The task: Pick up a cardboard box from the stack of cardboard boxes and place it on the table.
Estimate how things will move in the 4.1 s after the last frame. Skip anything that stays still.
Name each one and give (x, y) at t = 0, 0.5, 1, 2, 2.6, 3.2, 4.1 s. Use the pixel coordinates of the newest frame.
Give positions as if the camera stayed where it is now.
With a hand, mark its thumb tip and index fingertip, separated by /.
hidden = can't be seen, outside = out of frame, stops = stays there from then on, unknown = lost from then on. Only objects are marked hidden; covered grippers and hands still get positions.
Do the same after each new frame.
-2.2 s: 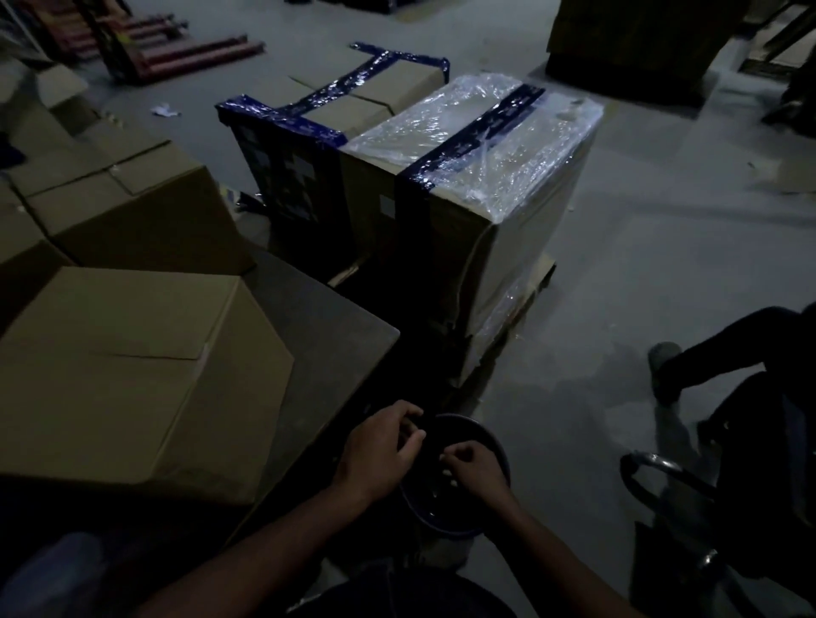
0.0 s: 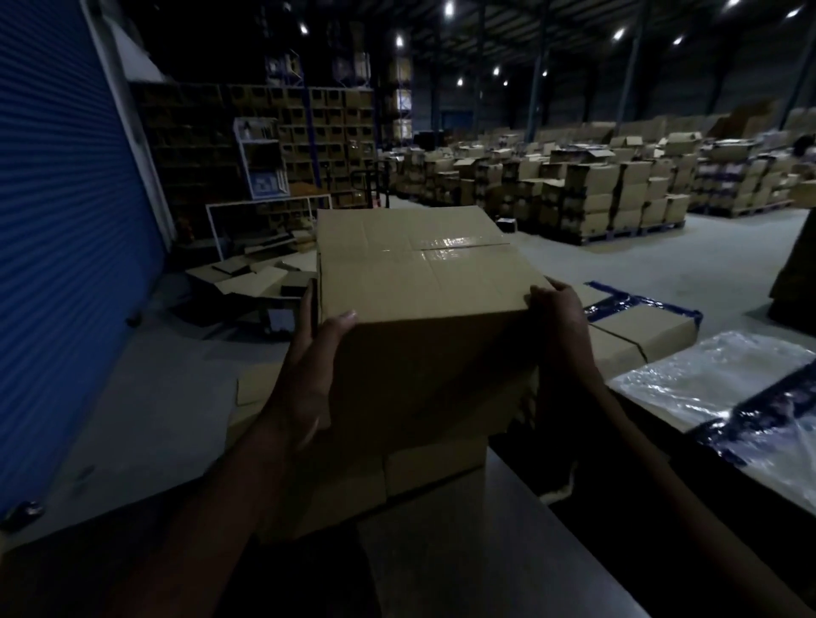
plain taped cardboard box: (427, 325) (434, 286) (431, 301) (421, 314) stops
left hand: (357, 312)/(323, 279) (384, 257)/(367, 254) (386, 270)/(355, 265) (98, 532)/(18, 514) unknown
right hand: (534, 287)/(532, 279) (500, 234)/(493, 238) (487, 259)/(487, 265) (144, 496)/(146, 458) unknown

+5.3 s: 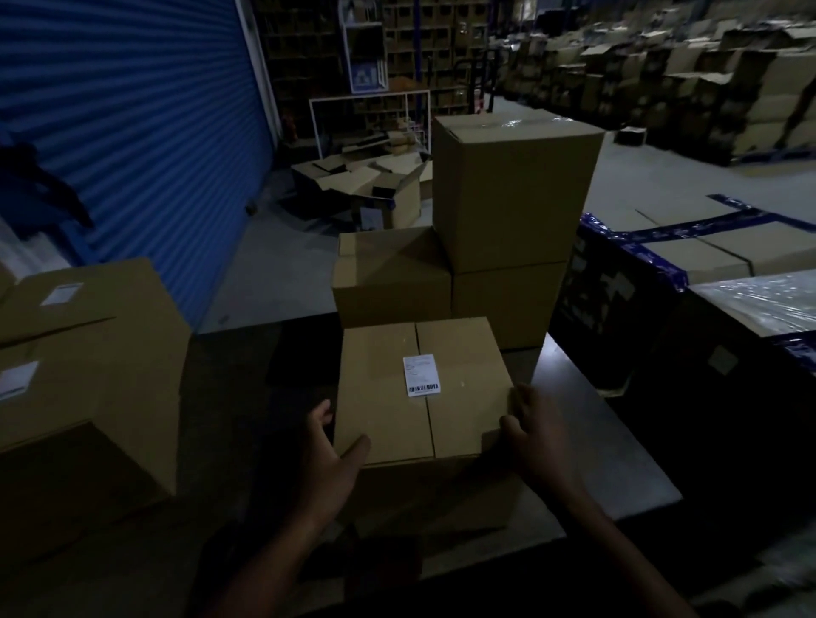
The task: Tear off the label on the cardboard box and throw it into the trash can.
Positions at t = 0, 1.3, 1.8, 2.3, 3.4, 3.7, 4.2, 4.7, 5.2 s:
cardboard box with center seam: (425, 414) (545, 431) (545, 436) (539, 435) (534, 436) (535, 435) (531, 434) (531, 433) (542, 414)
left hand: (366, 439)/(330, 400) (524, 382)/(494, 321) (541, 387)/(504, 319) (543, 389)/(507, 318) (543, 390)/(506, 318) (543, 390)/(506, 318) (542, 386)/(506, 318) (543, 384)/(505, 319) (533, 365)/(485, 317)
right hand: (500, 415)/(508, 388) (547, 415)/(551, 413) (554, 393)/(560, 375) (557, 397)/(564, 383) (565, 400)/(578, 388) (571, 402)/(580, 391) (559, 392)/(570, 376) (563, 382)/(573, 370) (590, 410)/(597, 392)

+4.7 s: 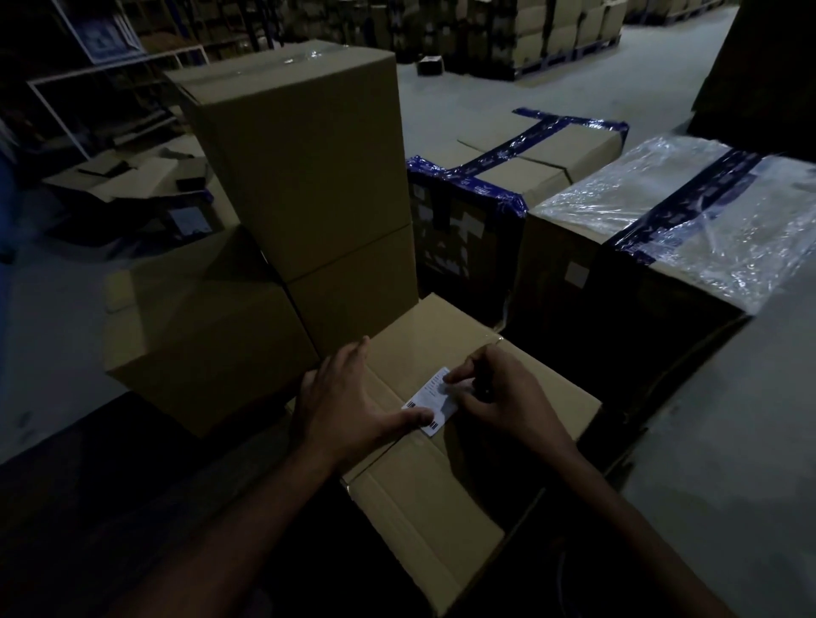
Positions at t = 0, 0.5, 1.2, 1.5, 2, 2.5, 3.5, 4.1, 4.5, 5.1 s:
cardboard box with center seam: (440, 437) (446, 410) (487, 420) (488, 416) (487, 417) (460, 429) (450, 430) stops
left hand: (432, 410)/(363, 330) (413, 382)/(338, 336) (465, 365)/(391, 290) (466, 370)/(401, 304) (465, 372)/(403, 308) (432, 385)/(349, 327) (456, 394)/(383, 329) (444, 378)/(378, 326) (406, 401)/(323, 351) (436, 404)/(370, 337)
right hand: (452, 390)/(459, 375) (491, 412)/(492, 386) (475, 367)/(475, 343) (468, 375)/(474, 351) (478, 375)/(487, 348) (472, 402)/(469, 378) (482, 403)/(490, 384) (479, 439)/(486, 420) (490, 404)/(481, 372) (475, 411)/(476, 391)

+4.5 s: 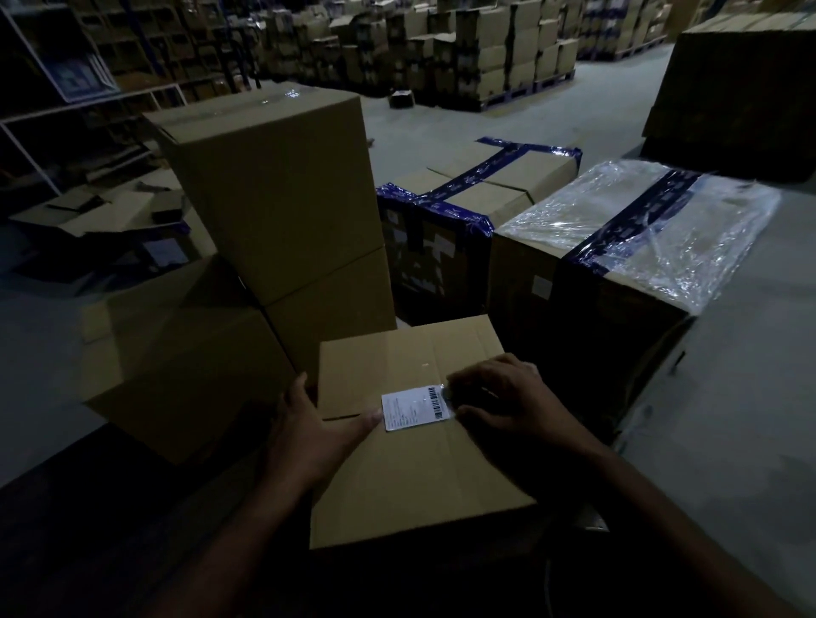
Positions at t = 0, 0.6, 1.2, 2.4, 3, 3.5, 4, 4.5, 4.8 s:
left hand: (381, 412)/(301, 369) (409, 412)/(345, 352) (409, 412)/(346, 354) (409, 407)/(347, 358) (401, 379)/(347, 334) (398, 406)/(333, 351) (398, 408)/(333, 350) (392, 402)/(333, 352) (368, 389)/(322, 353)
right hand: (459, 408)/(450, 379) (446, 417)/(446, 397) (446, 415)/(451, 395) (456, 433)/(463, 414) (467, 410)/(470, 398) (445, 399)/(445, 384) (439, 410)/(442, 393) (454, 409)/(460, 395) (462, 418)/(464, 399)

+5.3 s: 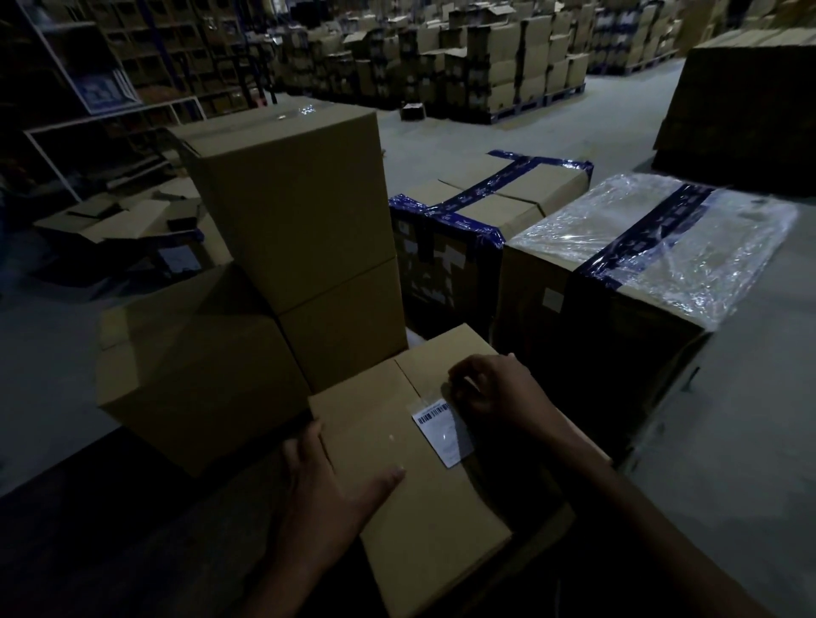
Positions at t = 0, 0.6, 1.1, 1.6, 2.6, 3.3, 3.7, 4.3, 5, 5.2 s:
cardboard box with center seam: (446, 465) (458, 464) (456, 465) (457, 464) (446, 446) (446, 447) (447, 446) (448, 446) (418, 441) (416, 446)
white barcode label: (445, 431) (445, 431) (445, 431) (445, 431) (445, 431) (433, 398) (435, 403) (425, 414) (582, 560) outside
left hand: (401, 471)/(321, 414) (424, 425)/(358, 361) (423, 425)/(359, 362) (422, 424)/(357, 360) (426, 417)/(355, 356) (424, 413)/(356, 359) (425, 414)/(358, 359) (374, 381)/(361, 362) (458, 447)/(451, 415) (583, 536)/(575, 517)
right hand: (451, 383)/(450, 370) (432, 421)/(435, 402) (442, 415)/(450, 396) (448, 415)/(452, 396) (451, 435)/(470, 393) (446, 420)/(469, 390) (450, 419)/(468, 381) (444, 390)/(448, 405) (588, 493)/(585, 502) (670, 583)/(662, 592)

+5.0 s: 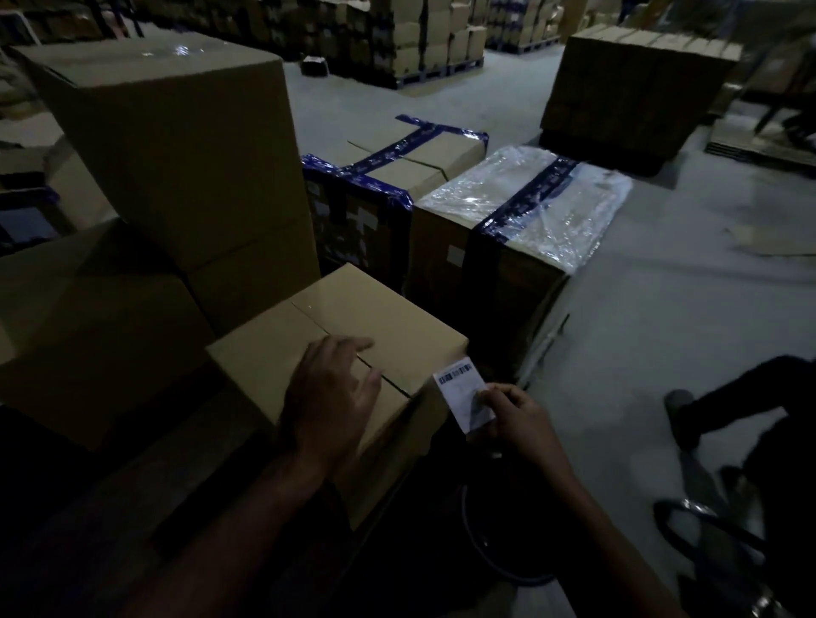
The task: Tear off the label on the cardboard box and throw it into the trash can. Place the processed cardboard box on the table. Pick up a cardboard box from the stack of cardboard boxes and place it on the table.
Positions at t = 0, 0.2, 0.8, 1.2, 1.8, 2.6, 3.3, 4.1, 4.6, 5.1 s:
cardboard box with center seam: (342, 376) (341, 380) (341, 380) (341, 380) (353, 385) (226, 412) outside (22, 228) (34, 226) (34, 226)
white barcode label: (464, 394) (525, 445) (590, 519) hidden hidden hidden hidden hidden hidden hidden
left hand: (378, 369)/(371, 344) (474, 418)/(469, 407) (552, 500)/(544, 486) (545, 460)/(537, 445) (415, 368)/(397, 347) (128, 569)/outside outside outside outside unknown
right hand: (479, 392)/(476, 398) (534, 447)/(528, 452) (573, 527)/(574, 536) (548, 499)/(552, 504) (443, 343)/(445, 319) (343, 404)/(343, 354) outside (60, 141)/(50, 87) outside outside

